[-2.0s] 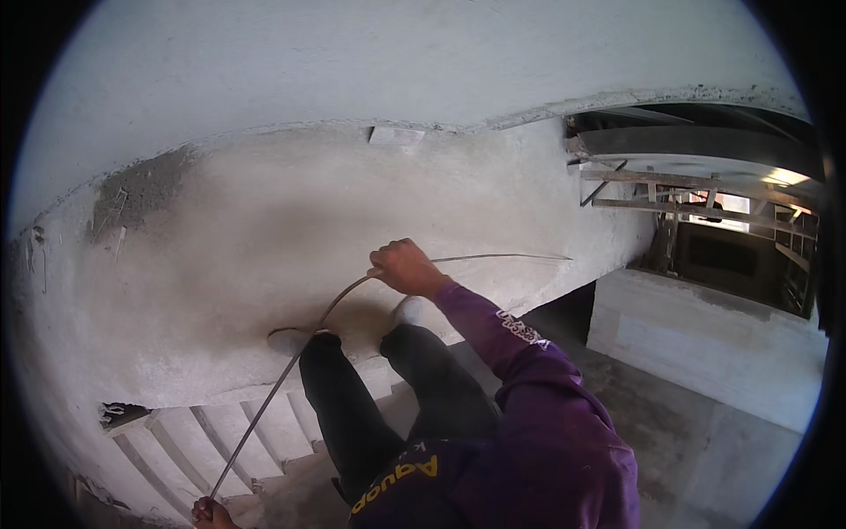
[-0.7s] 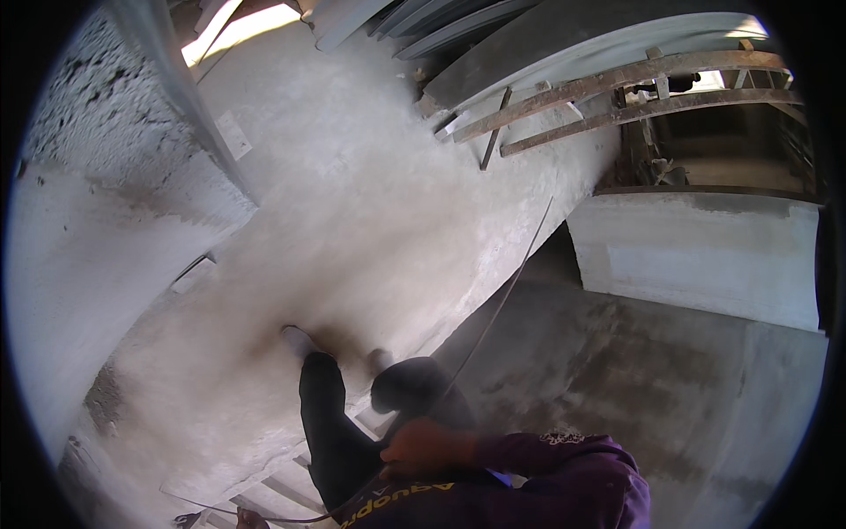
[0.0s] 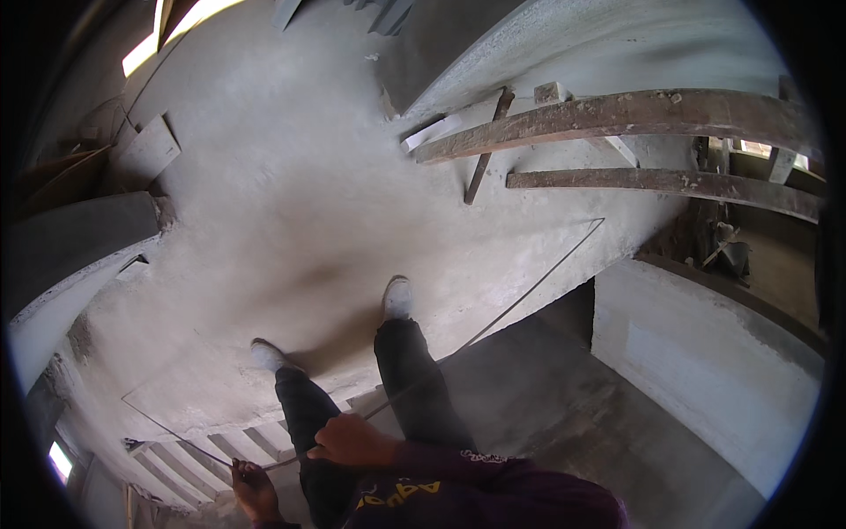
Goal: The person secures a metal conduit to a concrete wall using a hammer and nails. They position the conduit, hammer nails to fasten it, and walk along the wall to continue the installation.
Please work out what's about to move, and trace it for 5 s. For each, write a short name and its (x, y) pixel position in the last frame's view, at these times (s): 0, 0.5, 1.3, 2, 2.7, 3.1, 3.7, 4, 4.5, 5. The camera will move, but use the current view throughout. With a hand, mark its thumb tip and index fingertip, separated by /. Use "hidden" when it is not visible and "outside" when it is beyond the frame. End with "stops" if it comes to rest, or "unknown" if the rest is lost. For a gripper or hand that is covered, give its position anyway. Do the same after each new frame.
long thin steel rebar rod: (370, 414) (401, 413) (326, 430) (290, 416) (277, 387) (286, 382) (301, 353) (305, 348) (313, 334) (310, 324)
rusty notched metal bending bar: (488, 147) (488, 147) (515, 270) (342, 485) (332, 456) (320, 442) (334, 389) (339, 374) (339, 359) (340, 337)
left hand: (229, 461)/(236, 466) (231, 470)/(235, 469) (238, 449)/(238, 437) (236, 418)/(239, 413) (228, 398)/(233, 395) (231, 395)/(236, 389) (242, 367)/(243, 361) (261, 357)/(262, 354) (280, 340)/(280, 338) (293, 332)/(297, 335)
right hand: (312, 458)/(333, 449) (474, 178)/(493, 160) (540, 284)/(539, 272) outside/(353, 520) outside/(347, 503) (336, 515)/(325, 476) (364, 426)/(353, 408) (373, 395)/(360, 379) (369, 375)/(361, 360) (371, 347)/(362, 332)

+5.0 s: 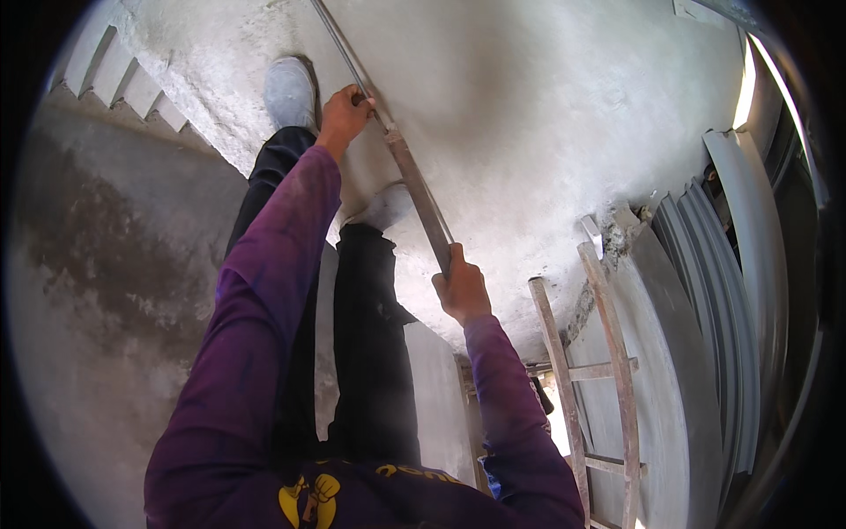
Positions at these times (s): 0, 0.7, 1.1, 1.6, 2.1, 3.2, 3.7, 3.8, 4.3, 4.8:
long thin steel rebar rod: (385, 122) (374, 127) (418, 115) (398, 124) (385, 121) (388, 108) (388, 108) (388, 108) (380, 109) (440, 90)
rusty notched metal bending bar: (431, 220) (435, 224) (476, 223) (478, 214) (448, 211) (435, 182) (432, 176) (431, 177) (438, 204) (510, 196)
left hand: (373, 101)/(364, 105) (372, 101)/(365, 102) (411, 93)/(402, 96) (393, 103)/(383, 104) (383, 103)/(369, 101) (459, 175)/(428, 177) (451, 173)/(424, 168) (449, 169)/(423, 166) (367, 61)/(365, 70) (423, 47)/(423, 61)
right hand: (440, 274)/(451, 254) (450, 280)/(458, 259) (492, 291)/(499, 267) (504, 276)/(504, 254) (466, 267)/(473, 246) (446, 238)/(460, 215) (438, 227)/(450, 197) (437, 228)/(447, 197) (461, 261)/(464, 241) (531, 264)/(537, 244)

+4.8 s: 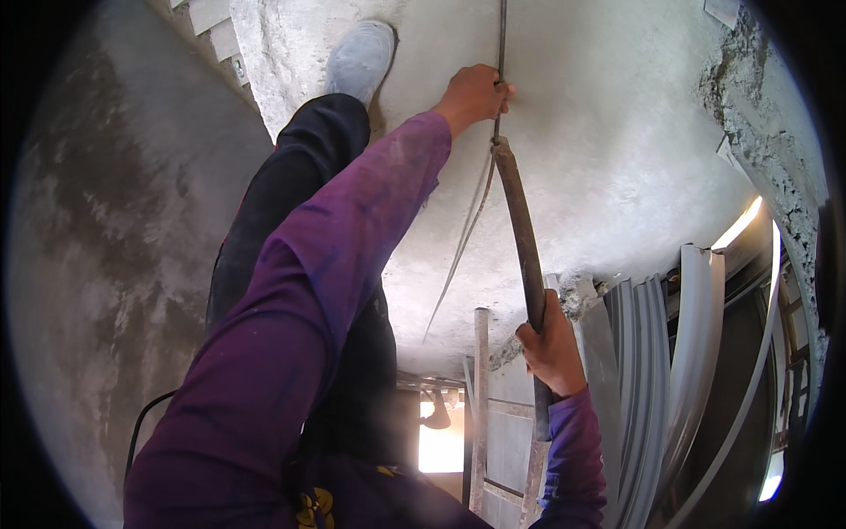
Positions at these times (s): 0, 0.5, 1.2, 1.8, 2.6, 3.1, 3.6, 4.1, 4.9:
long thin steel rebar rod: (497, 130) (465, 128) (432, 117) (477, 132) (478, 140) (471, 136) stops
rusty notched metal bending bar: (529, 262) (508, 254) (465, 229) (499, 273) (502, 257) (489, 252) (491, 247) (498, 235) (487, 209)
left hand: (512, 90)/(502, 100) (481, 81)/(471, 94) (441, 95)/(434, 94) (481, 113)/(470, 111) (485, 105)/(476, 104) (478, 106)/(470, 104) (479, 103)/(468, 102) (493, 189)/(464, 190) (498, 219)/(484, 211)
right hand: (526, 325)/(534, 309) (510, 312)/(518, 293) (468, 290)/(477, 270) (487, 345)/(504, 323) (505, 338)/(514, 323) (487, 325)/(497, 313) (490, 320)/(503, 307) (499, 298)/(511, 285) (480, 273)/(493, 262)

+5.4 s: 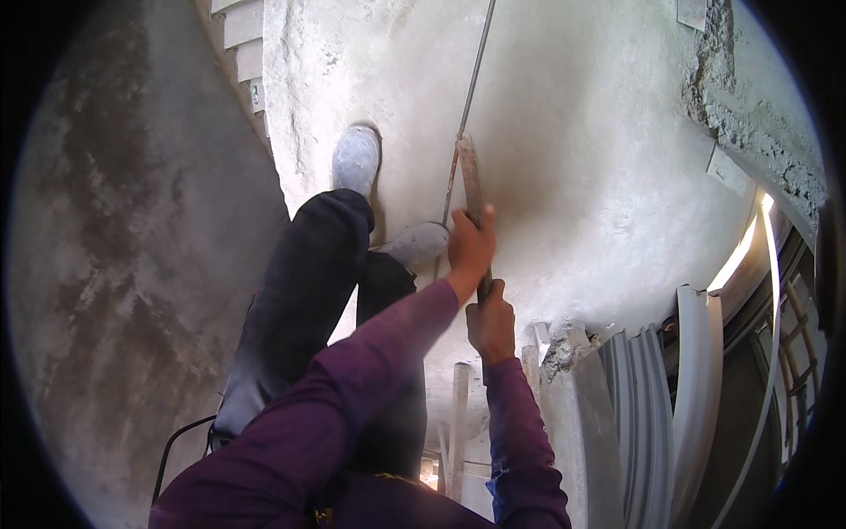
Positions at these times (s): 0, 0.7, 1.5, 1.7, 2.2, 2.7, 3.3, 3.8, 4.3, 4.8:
long thin steel rebar rod: (459, 139) (457, 159) (481, 187) (477, 186) (471, 180) (468, 179) (465, 185) (465, 185) (464, 185) (463, 195)
rusty notched metal bending bar: (476, 222) (510, 252) (496, 318) (493, 308) (493, 290) (485, 284) (478, 264) (473, 259) (479, 279) (504, 294)
left hand: (486, 213)/(468, 217) (475, 118)/(461, 115) (500, 125)/(490, 119) (498, 125)/(487, 120) (489, 121)/(479, 115) (483, 126)/(469, 126) (496, 269)/(477, 270) (490, 266)/(475, 268) (475, 149)/(462, 146) (476, 145)/(474, 150)
right hand: (473, 304)/(488, 289) (496, 335)/(515, 303) (480, 405)/(495, 375) (478, 391)/(493, 361) (493, 370)/(501, 349) (479, 357)/(488, 345) (469, 352)/(481, 339) (461, 341)/(474, 329) (471, 350)/(483, 334) (501, 369)/(503, 356)

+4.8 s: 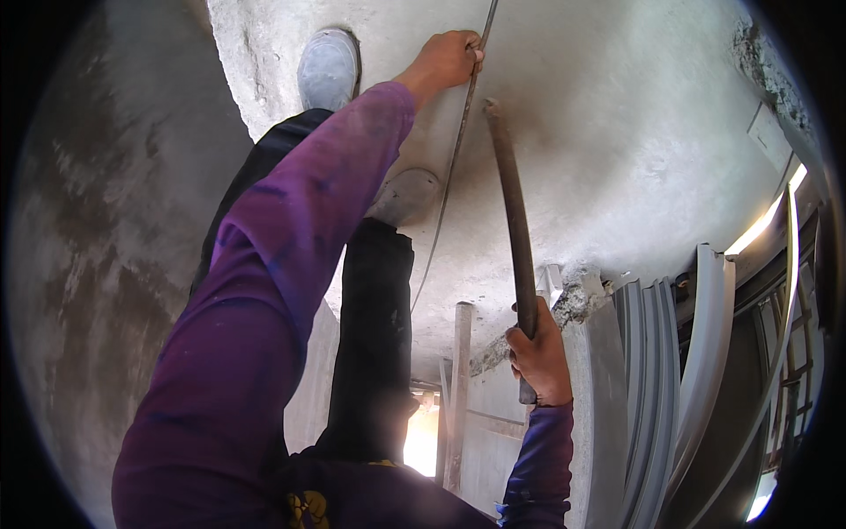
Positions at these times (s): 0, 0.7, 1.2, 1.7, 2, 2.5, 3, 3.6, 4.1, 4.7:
long thin steel rebar rod: (465, 112) (474, 108) (441, 99) (438, 92) (452, 96) (470, 99) (456, 98) (475, 98) (471, 96) (471, 91)
rusty notched metal bending bar: (520, 238) (512, 254) (491, 242) (471, 241) (502, 243) (524, 230) (528, 241) (514, 236) (506, 222) (487, 215)
left hand: (482, 53)/(479, 58) (501, 40)/(499, 45) (461, 58)/(439, 64) outside outside (498, 4)/(496, 13) (487, 4)/(468, 7) (506, 1)/outside (497, 5)/(484, 3) (498, 20)/(476, 25)
right hand: (514, 333)/(516, 315) (512, 358)/(513, 337) (489, 349)/(495, 323) (473, 338)/(483, 314) (495, 351)/(503, 328) (514, 341)/(524, 314) (516, 359)/(527, 328) (507, 348)/(515, 323) (503, 320)/(514, 301) (473, 309)/(487, 290)

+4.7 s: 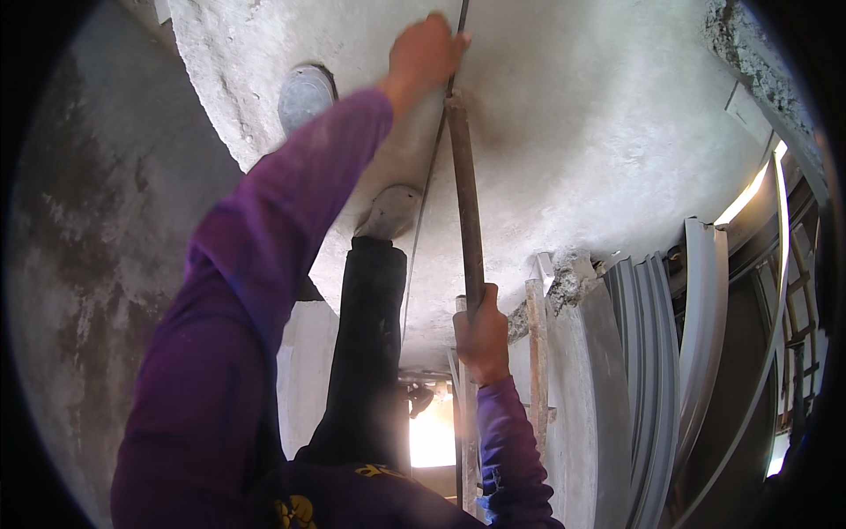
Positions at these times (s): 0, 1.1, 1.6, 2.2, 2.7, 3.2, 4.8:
long thin steel rebar rod: (446, 106) (443, 100) (458, 117) (486, 140) (418, 106) (440, 89) (425, 96)
rusty notched metal bending bar: (471, 225) (452, 210) (495, 235) (516, 265) (495, 247) (501, 215) (442, 200)
left hand: (465, 34)/(444, 39) (471, 171)/(458, 190) (448, 160)/(438, 149) (473, 182)/(474, 181) (418, 130)/(425, 134) (437, 121)/(435, 126) (424, 109)/(439, 129)
right hand: (466, 312)/(478, 294) (441, 292)/(457, 276) (485, 317)/(488, 298) (500, 362)/(510, 341) (493, 356)/(503, 330) (497, 319)/(509, 297) (426, 277)/(447, 259)

